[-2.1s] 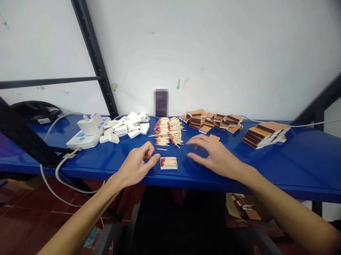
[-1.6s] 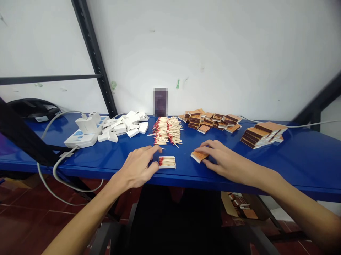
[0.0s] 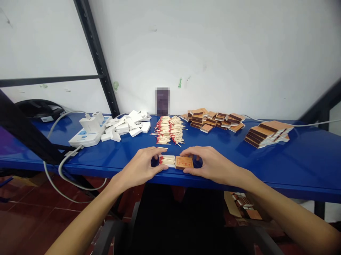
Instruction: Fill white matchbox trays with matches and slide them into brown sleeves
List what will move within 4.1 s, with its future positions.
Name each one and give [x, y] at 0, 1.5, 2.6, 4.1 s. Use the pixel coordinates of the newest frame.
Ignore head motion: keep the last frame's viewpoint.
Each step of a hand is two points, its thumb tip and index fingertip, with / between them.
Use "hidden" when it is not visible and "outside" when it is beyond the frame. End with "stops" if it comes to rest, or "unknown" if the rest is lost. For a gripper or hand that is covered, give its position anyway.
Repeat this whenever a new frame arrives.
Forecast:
brown matchbox sleeve: [184, 162] [181, 169] [265, 127] hidden
white matchbox tray: hidden hidden [122, 127] [160, 156]
left hand: [168, 165]/[168, 151] [175, 175]/[179, 149] [128, 138]/[128, 130] [158, 153]/[163, 153]
right hand: [183, 170]/[179, 159] [182, 175]/[173, 171] [257, 129]/[257, 127] [205, 137]/[199, 133]

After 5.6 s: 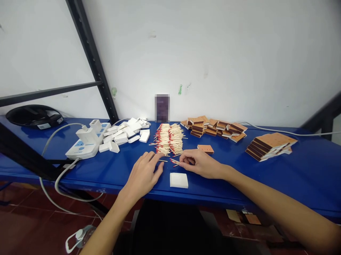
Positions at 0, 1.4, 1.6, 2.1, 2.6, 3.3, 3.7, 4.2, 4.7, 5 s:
white matchbox tray: [179, 181] [177, 181] [177, 176] [175, 176] [176, 177] [169, 176] [159, 176] [158, 175] [162, 175] [164, 177]
small bunch of red-tipped matches: [175, 162] [175, 181] [175, 178] hidden hidden hidden hidden hidden hidden hidden
left hand: [162, 163]/[164, 157] [173, 187]/[177, 179] [172, 183]/[178, 176] [171, 184]/[176, 180] [172, 184]/[176, 179] [166, 185]/[167, 177] [155, 183]/[157, 176] [155, 181]/[156, 180] [157, 180]/[161, 174] [157, 181]/[159, 182]
right hand: [179, 163]/[183, 167] [179, 182]/[182, 186] [185, 165]/[183, 168] [185, 158]/[186, 161] [181, 158]/[183, 161] [175, 163]/[174, 163] [165, 159]/[167, 162] [168, 156]/[170, 158] [171, 159]/[173, 161] [173, 162]/[175, 164]

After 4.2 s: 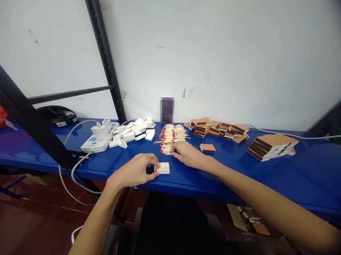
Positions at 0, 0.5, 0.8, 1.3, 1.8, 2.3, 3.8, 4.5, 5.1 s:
white matchbox tray: [163, 169] [166, 168] [167, 169] stops
left hand: [159, 173]/[160, 172] [161, 171]/[165, 166] [162, 172]/[163, 173] [164, 174]/[171, 171] [164, 172]/[171, 166] [165, 177]/[166, 165] [162, 176]/[174, 166] [166, 176]/[175, 169] [161, 158]/[164, 153]
right hand: [172, 153]/[173, 155] [175, 156]/[177, 158] [176, 158]/[178, 160] [178, 159]/[179, 162] [182, 161]/[183, 164] [176, 165]/[178, 167] [174, 154]/[174, 156] [171, 152]/[170, 154] [178, 153]/[177, 155]

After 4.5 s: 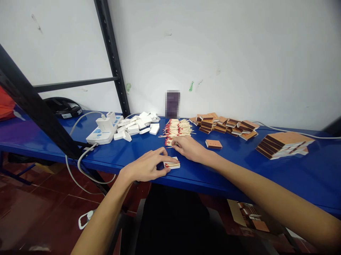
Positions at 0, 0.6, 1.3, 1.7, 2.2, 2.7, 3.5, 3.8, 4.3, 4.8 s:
left hand: [170, 169]/[179, 163] [166, 152]/[169, 147] [172, 144]/[172, 144] [173, 142]/[172, 142] [171, 147]/[172, 142] [170, 149]/[171, 148] [172, 150]/[174, 143] [172, 151]/[173, 147] [172, 150]/[173, 149] [165, 154]/[168, 151]
right hand: [175, 146]/[174, 149] [183, 148]/[181, 149] [189, 146]/[188, 147] [189, 146]/[189, 147] [184, 147]/[185, 148] [187, 147]/[185, 149] [183, 141]/[185, 139] [184, 140]/[184, 140] [185, 153]/[183, 153] [182, 157]/[183, 159]

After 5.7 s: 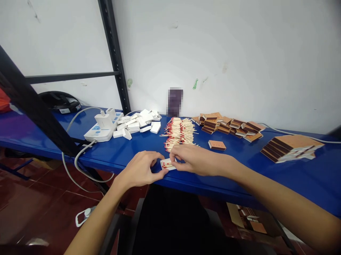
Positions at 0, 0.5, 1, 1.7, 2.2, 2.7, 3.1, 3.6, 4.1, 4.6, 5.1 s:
left hand: [168, 170]/[164, 164] [170, 175]/[178, 163] [168, 173]/[174, 163] [167, 171]/[171, 156] [167, 168]/[167, 156] [166, 169]/[166, 156] [166, 177]/[168, 163] [167, 174]/[168, 162] [167, 170]/[168, 153] [167, 173]/[169, 157] [167, 171]/[168, 156]
right hand: [175, 165]/[176, 166] [179, 152]/[181, 154] [177, 154]/[177, 157] [179, 155]/[178, 157] [172, 155]/[173, 159] [174, 155]/[176, 158] [175, 152]/[174, 154] [175, 152]/[176, 155] [173, 153]/[173, 154] [176, 151]/[176, 151] [175, 151]/[176, 154]

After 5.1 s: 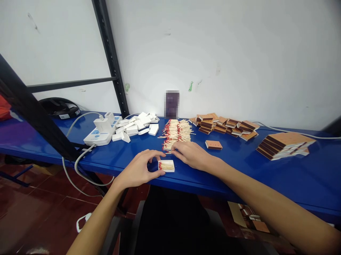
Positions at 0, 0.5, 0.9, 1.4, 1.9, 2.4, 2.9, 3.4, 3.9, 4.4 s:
small bunch of red-tipped matches: hidden hidden hidden hidden hidden hidden hidden [167, 149] [169, 155] [170, 157]
left hand: [165, 172]/[166, 157] [165, 170]/[165, 152] [164, 173]/[167, 161] [165, 174]/[168, 167] [166, 172]/[163, 158] [166, 172]/[165, 165] stops
right hand: [173, 152]/[174, 155] [171, 157]/[172, 159] [175, 151]/[175, 153] [175, 152]/[176, 154] [173, 160]/[176, 162] [172, 156]/[176, 159] [170, 156]/[175, 160] [172, 150]/[172, 152] [174, 156]/[174, 157] [176, 157]/[176, 159]

